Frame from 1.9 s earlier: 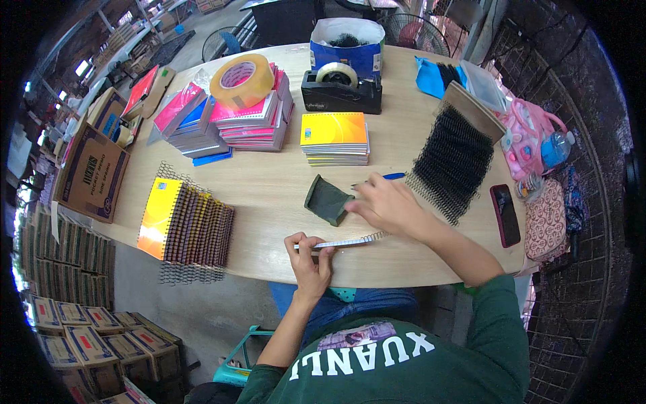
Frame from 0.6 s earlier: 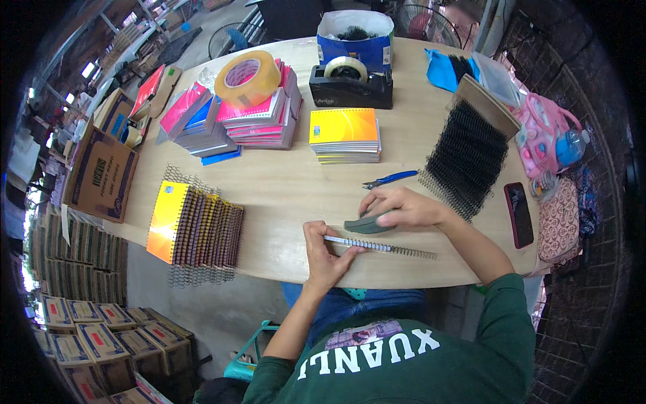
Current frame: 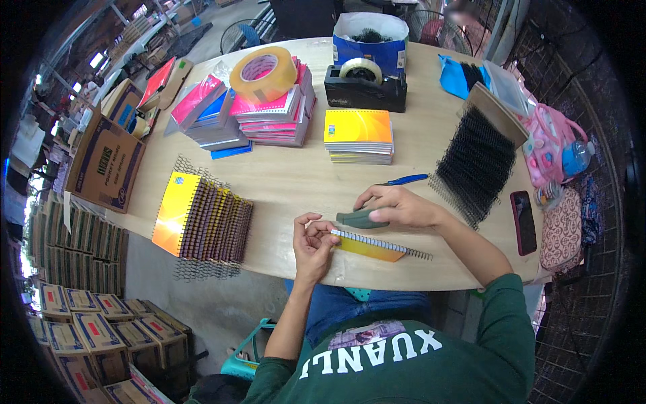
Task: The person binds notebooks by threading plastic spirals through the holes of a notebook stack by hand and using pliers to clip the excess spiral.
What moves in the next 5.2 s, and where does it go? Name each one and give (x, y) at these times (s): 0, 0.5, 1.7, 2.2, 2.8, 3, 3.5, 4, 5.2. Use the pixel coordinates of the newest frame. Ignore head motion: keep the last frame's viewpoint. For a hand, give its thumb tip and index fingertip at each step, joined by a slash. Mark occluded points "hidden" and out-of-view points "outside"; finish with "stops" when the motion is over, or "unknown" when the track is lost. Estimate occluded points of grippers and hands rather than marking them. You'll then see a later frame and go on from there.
yellow-orange notebook: (369, 246) (363, 246) (170, 204) (180, 205) (171, 211) stops
yellow-orange notebook: (357, 126) (357, 126) (357, 126) (357, 126) (355, 125) (360, 124) (404, 275) (378, 232) (372, 237)
black plastic spiral: (384, 244) (371, 232) (140, 193) (163, 187) (159, 198) stops
black plastic spiral: hidden hidden hidden hidden hidden (442, 197) (435, 201) (420, 224) (409, 237)
left hand: (338, 234)/(317, 215) (333, 238)/(304, 206) (142, 233)/(131, 214) (154, 234)/(147, 222) (330, 119)/(314, 115) (336, 123)/(326, 126) (363, 242)/(363, 200) (362, 237)/(360, 225) (361, 237)/(357, 232)
right hand: (369, 222)/(359, 219) (395, 198)/(401, 177) (409, 193)/(410, 175) (404, 195)/(404, 177) (436, 200)/(438, 194) (442, 203)/(443, 197) (439, 206)/(437, 197) (424, 227)/(418, 219) (403, 229)/(392, 206)

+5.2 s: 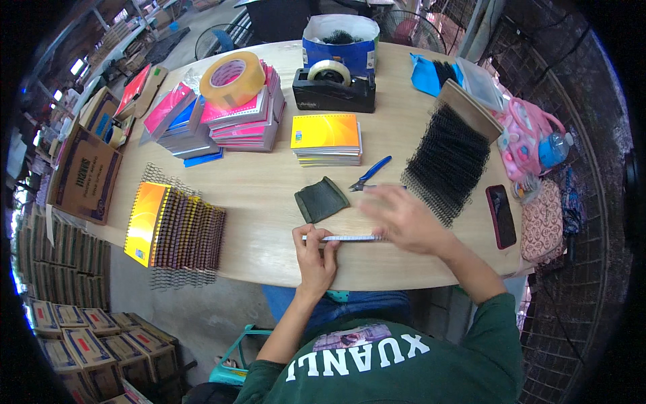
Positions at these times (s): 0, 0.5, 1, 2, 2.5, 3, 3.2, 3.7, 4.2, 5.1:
dark green rubber pad: (322, 200) (334, 197) (370, 231) (370, 227) (371, 223) (361, 220) (354, 219) (324, 217) (307, 219) (307, 219)
blue-handled pliers: (369, 177) (369, 177) (369, 177) (369, 177) (369, 177) (369, 177) (369, 177) (369, 177) (366, 186) (329, 222)
yellow-orange notebook: (345, 238) (334, 245) (342, 243) (344, 239) (351, 241) (348, 236) (351, 240) (352, 243) (339, 247) (341, 253)
black plastic spiral: (382, 237) (395, 242) (400, 246) (394, 245) (393, 248) (381, 239) (371, 243) (361, 239) (348, 234) (353, 242)
left hand: (334, 240)/(329, 234) (337, 249)/(312, 238) (339, 247)/(318, 235) (343, 242)/(319, 229) (351, 244)/(324, 231) (326, 237)/(311, 223) (317, 233)/(303, 220) (320, 234)/(299, 214) (310, 234)/(280, 204) (315, 232)/(272, 199)
right hand: (375, 229)/(362, 207) (350, 239)/(313, 197) (379, 242)/(362, 230) (378, 229)/(370, 221) (379, 237)/(364, 226) (366, 232)/(351, 220) (359, 233)/(346, 223) (338, 231)/(331, 212) (375, 196)/(369, 174) (350, 221)/(335, 202)

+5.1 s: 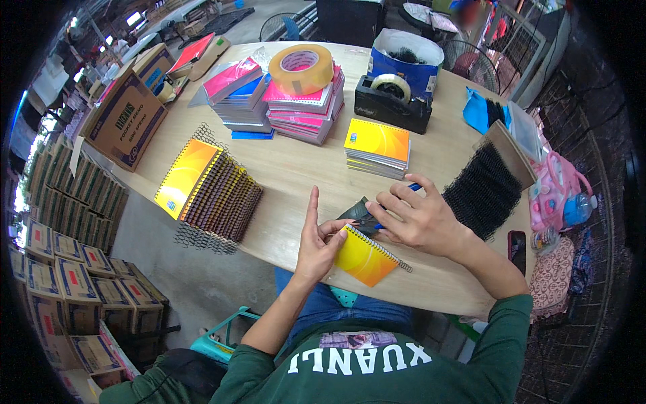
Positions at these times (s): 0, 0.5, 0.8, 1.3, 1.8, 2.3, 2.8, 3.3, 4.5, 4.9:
blue-handled pliers: (376, 220) (375, 231) (420, 196) (398, 226) (385, 190) stops
yellow-orange notebook: (365, 257) (361, 254) (307, 212) (179, 194) (188, 172) stops
yellow-orange notebook: (378, 139) (378, 139) (378, 139) (378, 139) (378, 139) (377, 139) (370, 250) (372, 246) (369, 242) (361, 251)
black plastic spiral: (381, 248) (377, 245) (308, 180) (195, 192) stops
black plastic spiral: hidden hidden hidden hidden hidden hidden (444, 213) (418, 239) (405, 245) (407, 259)
left hand: (348, 231)/(314, 190) (347, 229)/(304, 190) (258, 207)/(245, 177) (215, 146)/(217, 145) (200, 140)/(200, 114) (356, 131)/(342, 130) (329, 249)/(344, 227) (364, 244)/(358, 237) (365, 242)/(358, 235) (364, 254)/(346, 241)
right hand: (385, 227)/(376, 206) (385, 235)/(384, 221) (426, 207)/(424, 186) (410, 231)/(413, 215) (384, 236)/(380, 214) (414, 218)/(418, 205) (439, 218)/(445, 214) (425, 241)/(421, 234) (398, 253)/(400, 239) (341, 223)/(337, 193)

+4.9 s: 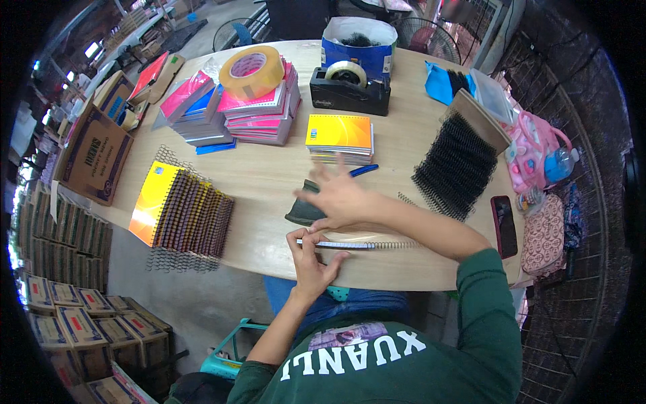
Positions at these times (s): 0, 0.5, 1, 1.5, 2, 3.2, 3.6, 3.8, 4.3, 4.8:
dark green rubber pad: (305, 206) (377, 233) (362, 223) (336, 225) (314, 218) stops
blue-handled pliers: (359, 172) (359, 172) (359, 172) (359, 172) (342, 186) (340, 225) (385, 185) (371, 199) (347, 179) (347, 179)
yellow-orange notebook: (341, 245) (342, 241) (347, 242) (346, 242) (340, 248) (341, 248) (149, 197) (150, 203) stops
black plastic spiral: (389, 245) (391, 254) (379, 248) (360, 246) (349, 237) (352, 234) (125, 182) (135, 183) (138, 190) (138, 190)
left hand: (344, 248)/(323, 238) (347, 245)/(315, 228) (349, 247)/(321, 227) (320, 234)/(299, 214) (310, 239)/(284, 214) (321, 230)/(293, 204) (119, 221)/(111, 204) (121, 218)/(115, 206) (147, 251)/(115, 226) (322, 127)/(308, 128)
right hand: (315, 221)/(306, 191) (382, 232)/(368, 228) (368, 230)/(358, 225) (349, 224)/(341, 218) (340, 214)/(338, 183) (358, 227)/(347, 212) (400, 189)/(398, 163) (387, 202)/(386, 183) (352, 239)/(343, 221) (386, 198)/(392, 184)

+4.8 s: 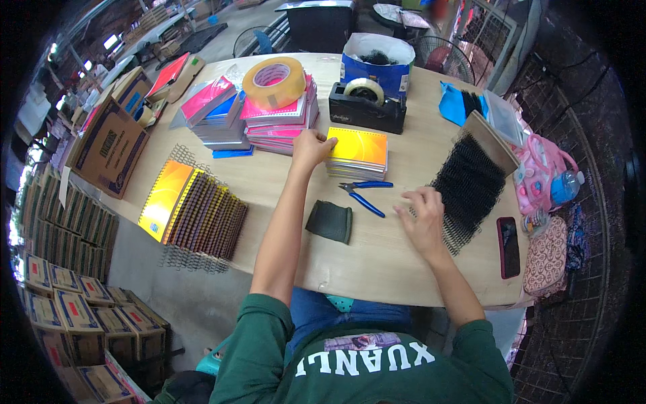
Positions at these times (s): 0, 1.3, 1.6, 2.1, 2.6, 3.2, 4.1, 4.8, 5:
dark green rubber pad: (329, 221) (329, 221) (329, 221) (329, 221) (328, 221) (391, 243) (342, 228) (319, 225) (319, 225)
yellow-orange notebook: (356, 145) (353, 259) (353, 259) (355, 260) (350, 261) (347, 255) (348, 258) (337, 254) (343, 257)
black plastic spiral: (414, 210) (393, 257) (394, 257) (392, 257) (407, 259) (399, 261) (359, 264) (346, 237) (354, 242)
left hand: (337, 140)/(322, 140) (338, 257)/(337, 250) (340, 259)/(340, 253) (341, 261)/(342, 255) (350, 264)/(330, 252) (349, 259)/(325, 244) (320, 244)/(301, 220) (307, 242)/(279, 218) (315, 240)/(288, 213)
right hand: (394, 213)/(401, 200) (391, 264)/(388, 253) (387, 266)/(388, 252) (384, 267)/(386, 254) (346, 227)/(311, 219) (381, 256)/(370, 248) (346, 237)/(342, 232) (375, 211)/(376, 189) (374, 216)/(373, 194)

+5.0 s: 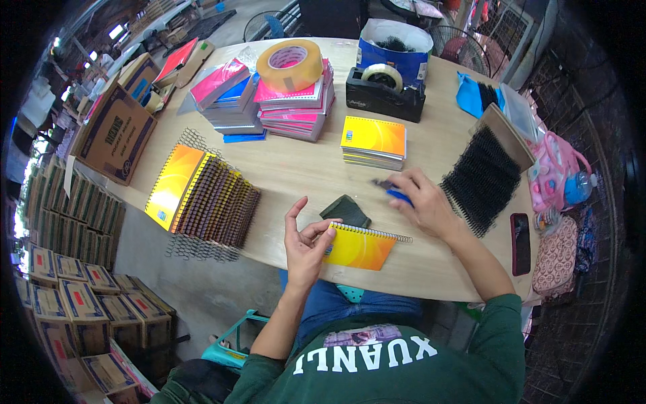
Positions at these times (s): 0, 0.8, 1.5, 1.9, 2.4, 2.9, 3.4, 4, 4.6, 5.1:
blue-handled pliers: (395, 192) (394, 218) (395, 201) (386, 191) stops
yellow-orange notebook: (359, 247) (357, 245) (176, 203) (176, 182) stops
yellow-orange notebook: (373, 135) (373, 135) (373, 135) (373, 135) (373, 135) (389, 247) (367, 244) stops
black plastic spiral: (371, 232) (369, 237) (182, 209) (183, 198) stops
black plastic spiral: hidden hidden hidden hidden (445, 209) (452, 217) (417, 231) (412, 244) (405, 241) (406, 244)
left hand: (332, 229)/(304, 200) (330, 232)/(318, 206) (204, 155)/(212, 146) (182, 153)/(174, 118) (355, 132)/(338, 125) (358, 234)/(360, 196) (352, 242)/(350, 232) (353, 241)/(349, 235) (355, 243)/(351, 237) (362, 250)/(352, 240)
right hand: (394, 206)/(393, 183) (399, 223)/(398, 202) (398, 210)/(398, 191) (383, 232)/(375, 215) (427, 209)/(435, 199) (458, 206)/(458, 198) (416, 233)/(411, 225) (407, 245)/(405, 240) (397, 248)/(399, 235) (353, 222)/(348, 190)

